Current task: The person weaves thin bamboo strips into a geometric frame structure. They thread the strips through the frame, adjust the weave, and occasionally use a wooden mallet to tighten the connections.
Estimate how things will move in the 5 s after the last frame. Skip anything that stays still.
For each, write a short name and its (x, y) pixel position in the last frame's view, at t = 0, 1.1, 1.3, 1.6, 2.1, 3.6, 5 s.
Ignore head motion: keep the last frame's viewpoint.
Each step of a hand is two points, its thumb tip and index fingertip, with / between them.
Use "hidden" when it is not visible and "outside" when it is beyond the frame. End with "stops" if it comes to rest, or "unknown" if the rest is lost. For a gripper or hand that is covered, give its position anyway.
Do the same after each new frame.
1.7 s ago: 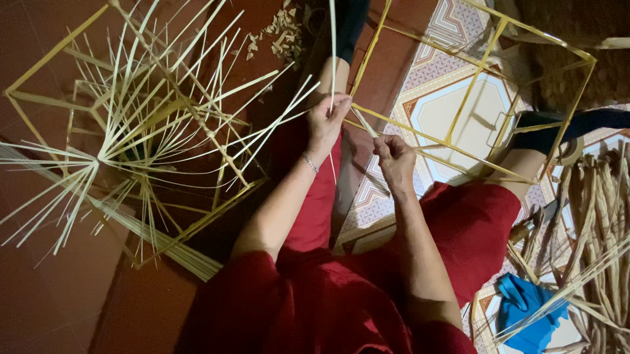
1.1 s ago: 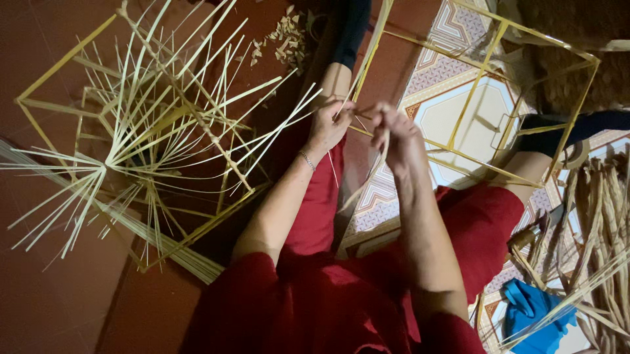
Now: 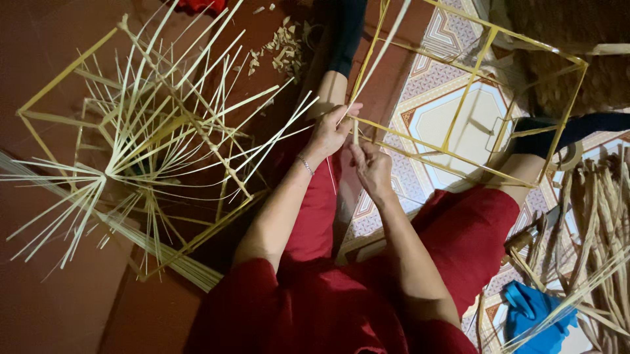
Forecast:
yellow box-shaped wire frame: (469, 90) (461, 95) (459, 95) (460, 95) (462, 94) (463, 98) (461, 101)
flat tan binding fiber: (356, 143) (361, 153) (355, 148) (353, 150) (361, 155) (374, 105) (368, 128)
thin pale bamboo strip: (369, 74) (357, 86) (348, 83) (372, 61) (372, 76) (378, 83) (366, 78)
left hand: (349, 120)/(358, 105) (349, 114)/(350, 123) (346, 96)/(360, 103) (374, 59)/(384, 48) (362, 113)/(362, 114) (363, 131)/(362, 132) (359, 134)/(358, 133)
right hand: (354, 146)/(352, 147) (357, 152)/(356, 151) (353, 158)/(352, 150) (349, 165)/(351, 156) (362, 166)/(360, 167) (359, 153)/(358, 153) (349, 146)/(349, 141)

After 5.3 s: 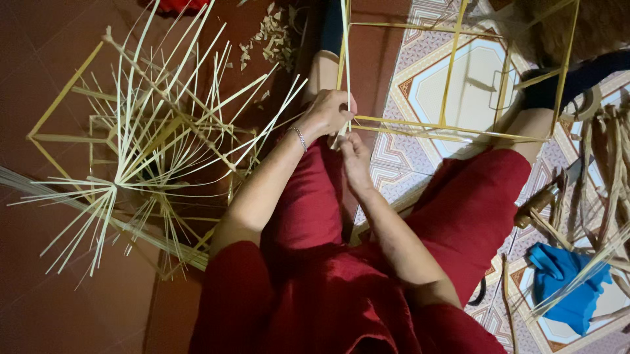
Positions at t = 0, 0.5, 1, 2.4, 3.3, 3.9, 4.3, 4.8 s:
yellow box-shaped wire frame: (451, 59) (455, 57) (453, 55) (458, 52) (432, 62) (442, 56) (445, 53) (447, 50)
flat tan binding fiber: (340, 138) (389, 159) (376, 111) (370, 125) (370, 151) (373, 137) (371, 129) (376, 131)
thin pale bamboo strip: (346, 57) (355, 52) (370, 51) (373, 53) (333, 69) (333, 76) (334, 69) (337, 72)
thin pale bamboo strip: hidden hidden hidden hidden hidden (582, 225) (585, 220) (615, 239)
right hand: (339, 138)/(335, 144) (395, 114)/(389, 128) (412, 83)/(388, 87) (389, 122)/(382, 124) (426, 170)/(428, 169) (557, 272)/(557, 271) (557, 268)/(553, 270) (602, 303)/(593, 300)

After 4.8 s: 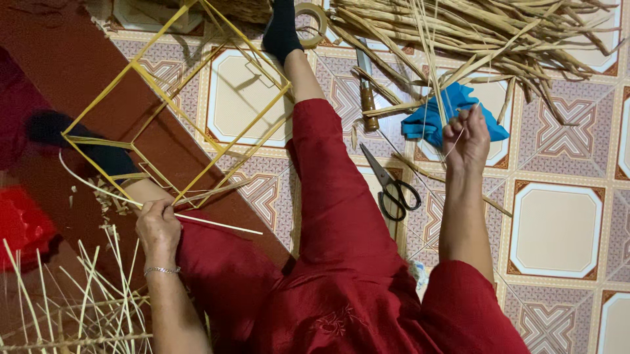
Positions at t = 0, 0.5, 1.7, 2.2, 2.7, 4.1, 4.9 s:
yellow box-shaped wire frame: (179, 103) (168, 107) (164, 121) (163, 119) (170, 123) (171, 118) (164, 117)
flat tan binding fiber: (215, 191) (203, 190) (192, 208) (199, 208) (150, 187) (180, 217) (194, 187)
thin pale bamboo strip: (133, 203) (131, 200) (129, 229) (143, 214) (145, 214) (156, 213) (134, 214)
thin pale bamboo strip: (430, 59) (352, 68) (63, 219) (97, 196) (103, 204) (101, 202) (91, 190)
left hand: (170, 206)/(171, 200) (167, 199)/(165, 190) (107, 209)/(108, 203) (162, 196)/(160, 197) (168, 202)/(158, 196) (172, 202)/(175, 197) (178, 202)/(168, 198)
right hand: (481, 107)/(475, 111) (351, 144)/(355, 140) (208, 205)/(219, 206) (177, 184)/(181, 194) (150, 159)/(146, 179) (187, 224)/(186, 223) (184, 169)/(186, 181)

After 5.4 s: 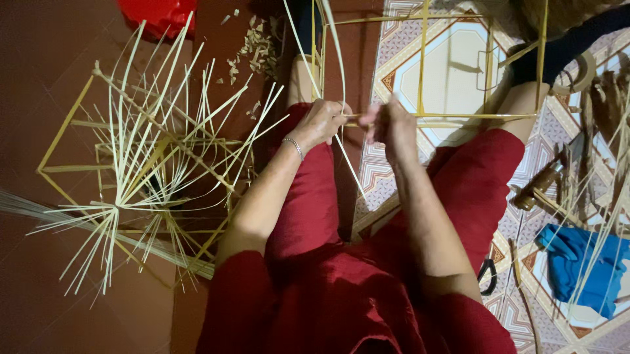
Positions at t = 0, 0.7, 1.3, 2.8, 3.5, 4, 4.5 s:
flat tan binding fiber: (366, 118) (370, 116) (358, 127) (363, 129) (375, 129) (358, 124) (359, 121)
thin pale bamboo strip: (319, 98) (318, 98) (313, 92) (306, 86) stops
thin pale bamboo strip: (338, 51) (335, 53) (340, 52) (316, 52) (323, 63) stops
thin pale bamboo strip: hidden hidden hidden (576, 180) (396, 97) (254, 65) (327, 48)
left hand: (346, 118)/(350, 118) (347, 119)/(350, 109) (349, 118)/(350, 118) (339, 111)/(344, 109) (378, 149)/(385, 139) (278, 80)/(287, 72) (338, 58)/(344, 57)
right hand: (391, 99)/(370, 107) (379, 103)/(371, 108) (360, 134)/(359, 134) (539, 228)/(544, 230) (413, 183)/(413, 177) (369, 132)/(374, 109) (367, 131)/(369, 136)

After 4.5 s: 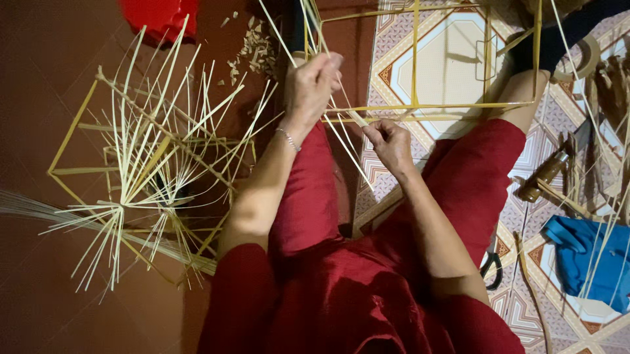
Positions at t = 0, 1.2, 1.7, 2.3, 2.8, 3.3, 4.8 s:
yellow box-shaped wire frame: (419, 41) (428, 87) (426, 76) (435, 50) (426, 42) stops
flat tan binding fiber: (359, 120) (369, 88) (364, 124) (347, 143) (360, 119) (375, 114) (370, 111)
thin pale bamboo strip: (305, 84) (328, 116) (318, 105) (313, 88) stops
thin pale bamboo strip: (317, 61) (325, 81) (317, 72) (314, 55) (317, 62) stops
thin pale bamboo strip: (323, 49) (347, 85) (346, 79) (339, 61) (336, 55) (362, 50) (366, 45)
left hand: (334, 58)/(341, 57) (355, 107)/(352, 100) (352, 106)/(355, 106) (355, 115)/(359, 103) (345, 116)/(358, 100) (355, 115)/(364, 98) (361, 116)/(363, 108)
right hand: (368, 130)/(371, 135) (372, 121)/(371, 132) (359, 133)/(362, 129) (354, 128)/(351, 126) (365, 121)/(367, 123) (374, 118)/(371, 118) (377, 96)/(380, 92)

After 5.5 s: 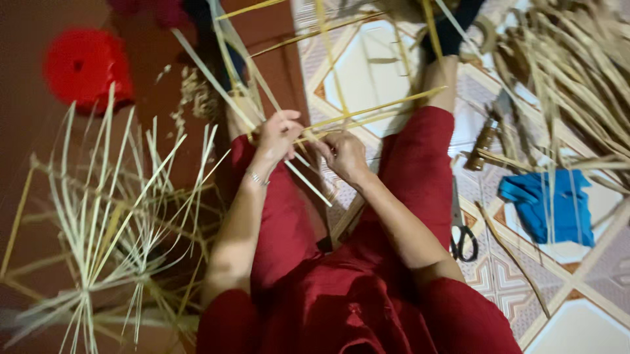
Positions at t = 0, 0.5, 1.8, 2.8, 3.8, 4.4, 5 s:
yellow box-shaped wire frame: (330, 54) (331, 48) (332, 52) (331, 52) (333, 60) (344, 90) (342, 74)
flat tan binding fiber: (311, 137) (318, 135) (331, 128) (311, 133) (315, 125) (310, 142) (308, 137)
thin pale bamboo strip: (251, 126) (250, 123) (253, 126) (247, 123) (249, 126) (261, 139) (255, 130)
thin pale bamboo strip: (236, 88) (239, 87) (247, 99) (243, 93) (246, 98) (253, 113) (246, 96)
thin pale bamboo strip: (258, 77) (232, 46) (257, 83) (254, 81) (256, 86) (266, 104) (267, 92)
thin pale bamboo strip: (461, 31) (457, 19) (271, 80) (269, 76) (278, 81) (290, 104) (271, 96)
left hand: (299, 129)/(297, 116) (299, 127)/(294, 112) (300, 128)/(298, 120) (292, 110)/(291, 110) (305, 126)/(305, 122) stops
right hand: (316, 144)/(323, 145) (482, 92)/(482, 81) (317, 143)/(315, 139) (319, 139)/(318, 140) (317, 124)/(324, 124) (314, 149)/(318, 145) (307, 147)/(317, 144)

